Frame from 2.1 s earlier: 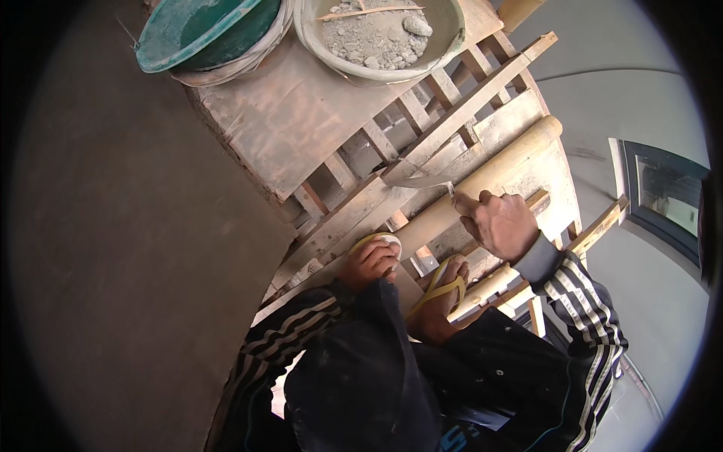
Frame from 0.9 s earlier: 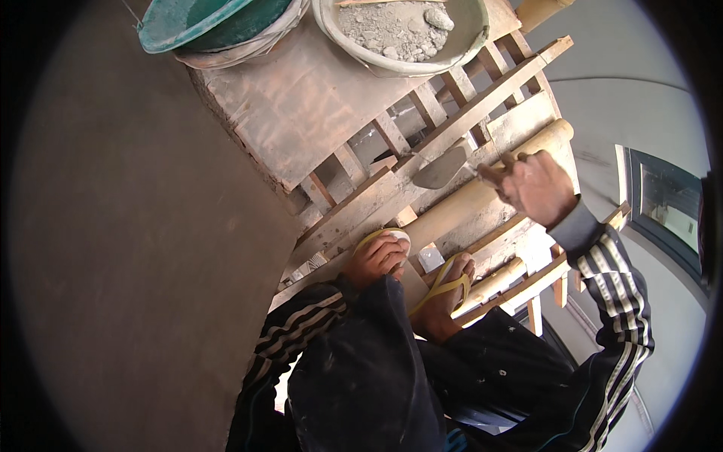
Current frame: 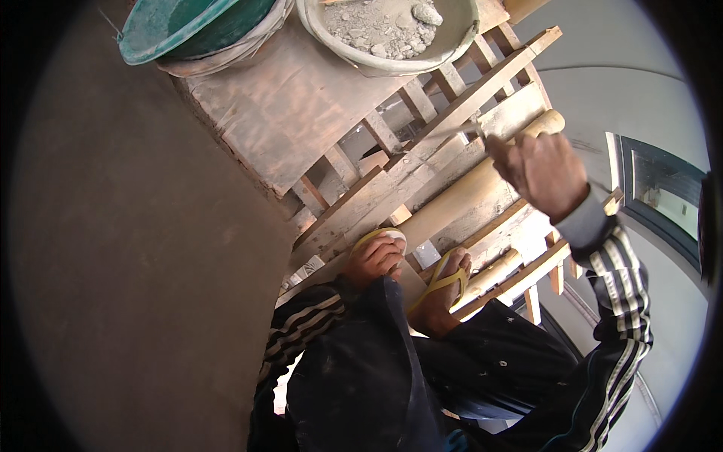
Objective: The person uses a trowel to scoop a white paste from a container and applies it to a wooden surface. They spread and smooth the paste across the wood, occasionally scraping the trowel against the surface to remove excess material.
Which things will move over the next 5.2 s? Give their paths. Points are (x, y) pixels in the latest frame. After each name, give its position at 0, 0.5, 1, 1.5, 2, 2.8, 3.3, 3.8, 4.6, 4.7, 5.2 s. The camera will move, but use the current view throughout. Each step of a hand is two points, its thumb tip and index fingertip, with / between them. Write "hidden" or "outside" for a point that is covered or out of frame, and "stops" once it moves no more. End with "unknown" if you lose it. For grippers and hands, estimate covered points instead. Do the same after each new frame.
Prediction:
metal trowel with wooden handle: (458, 130) (459, 143) (453, 168) (454, 192) (449, 158) (441, 176) (441, 170) (406, 186) (420, 163) (393, 200) (427, 164)
left hand: (399, 267)/(402, 255) (401, 266)/(404, 254) (399, 267)/(402, 254) (405, 266)/(404, 254) (401, 265)/(400, 253) (401, 266)/(400, 255) (400, 269)/(402, 260) (394, 280)/(401, 272) stops
right hand: (501, 153)/(513, 146) (500, 173)/(508, 162) (488, 210)/(485, 183) (465, 256)/(473, 223) (466, 231)/(470, 196) (459, 235)/(463, 207) (472, 218)/(471, 205) (436, 219)/(437, 194) (436, 192)/(441, 170) (428, 216)/(438, 197) (461, 188)/(471, 172)

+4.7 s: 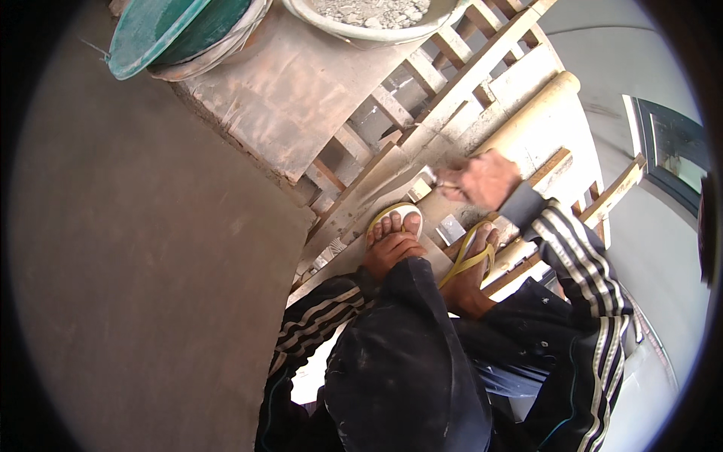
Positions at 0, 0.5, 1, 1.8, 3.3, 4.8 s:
metal trowel with wooden handle: (409, 179) (440, 138) (502, 119) (480, 142) (469, 166) (470, 123)
right hand: (446, 192)/(455, 172) (478, 161)/(487, 142) (542, 148)/(541, 130) (520, 157)/(504, 142) (521, 180)/(505, 159) (515, 132)/(519, 118)

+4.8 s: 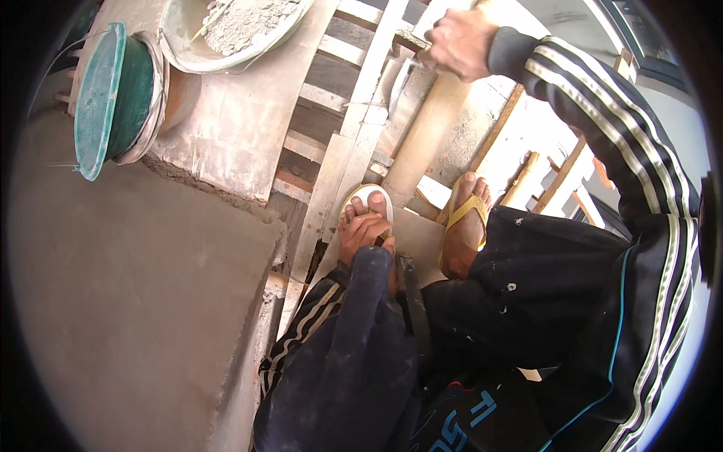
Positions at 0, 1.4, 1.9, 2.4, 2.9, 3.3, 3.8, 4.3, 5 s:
metal trowel with wooden handle: (401, 79) (415, 97) (410, 111) (412, 128) (403, 155) (410, 124) (401, 139) (409, 128) (408, 118)
right hand: (454, 67)/(451, 51) (474, 101)/(448, 82) (463, 133)/(445, 106) (458, 155)/(456, 130) (460, 165)/(447, 139) (458, 163)/(445, 133) (449, 171)/(435, 142) (460, 156)/(447, 128) (458, 146)/(448, 123)

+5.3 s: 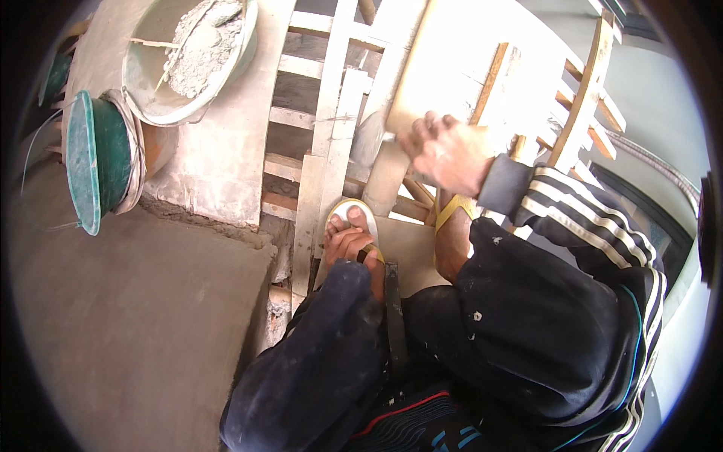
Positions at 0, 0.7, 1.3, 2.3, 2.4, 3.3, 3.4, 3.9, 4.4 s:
metal trowel with wooden handle: (369, 138) (396, 111) (405, 33) (401, 47) (400, 61) (392, 65) (389, 64) (394, 67) (404, 36)
right hand: (431, 156)/(412, 132) (443, 88)/(454, 80) (435, 38)/(447, 24) (444, 64)/(435, 49) (448, 69)/(445, 58) (449, 65)/(437, 53) (443, 70)/(425, 56) (446, 69)/(442, 58) (446, 31)/(444, 17)

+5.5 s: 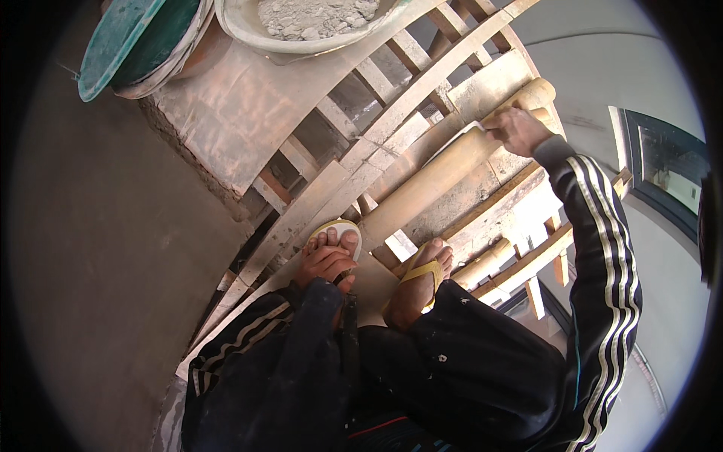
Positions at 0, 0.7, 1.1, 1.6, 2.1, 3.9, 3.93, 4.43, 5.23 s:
metal trowel with wooden handle: (456, 137) (447, 123) (441, 147) (412, 170) (425, 161) (484, 106) (489, 98) (482, 116) (490, 78)
right hand: (494, 132)/(491, 126) (480, 128)/(474, 119) (476, 150)/(472, 140) (451, 168)/(444, 151) (463, 160)/(455, 148) (515, 108)/(506, 95) (515, 109)/(506, 95) (517, 122)/(505, 107) (523, 83)/(515, 71)

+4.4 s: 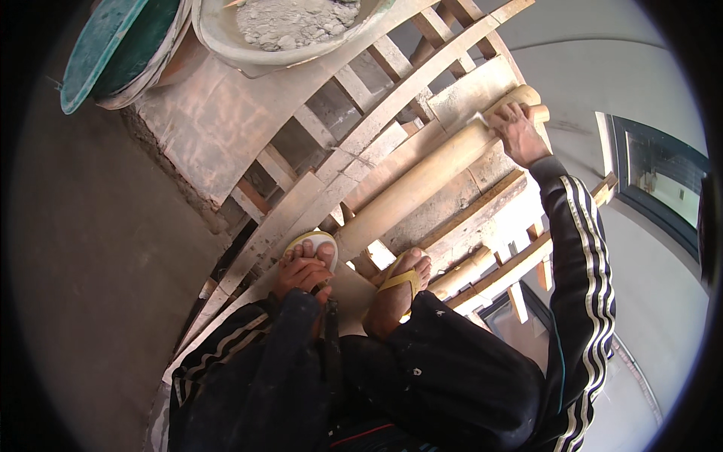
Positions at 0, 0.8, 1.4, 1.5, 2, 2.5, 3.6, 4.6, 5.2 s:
metal trowel with wooden handle: (461, 123) (471, 84) (473, 106) (472, 104) (463, 126) (428, 127) (469, 127) (459, 115) (471, 102)
right hand: (497, 128)/(485, 113) (504, 88)/(497, 76) (506, 136)/(508, 130) (499, 143)/(502, 141) (463, 182)/(464, 163) (434, 184)/(441, 158) (506, 170)/(497, 143) (482, 168)/(481, 154) (512, 142)/(529, 133)

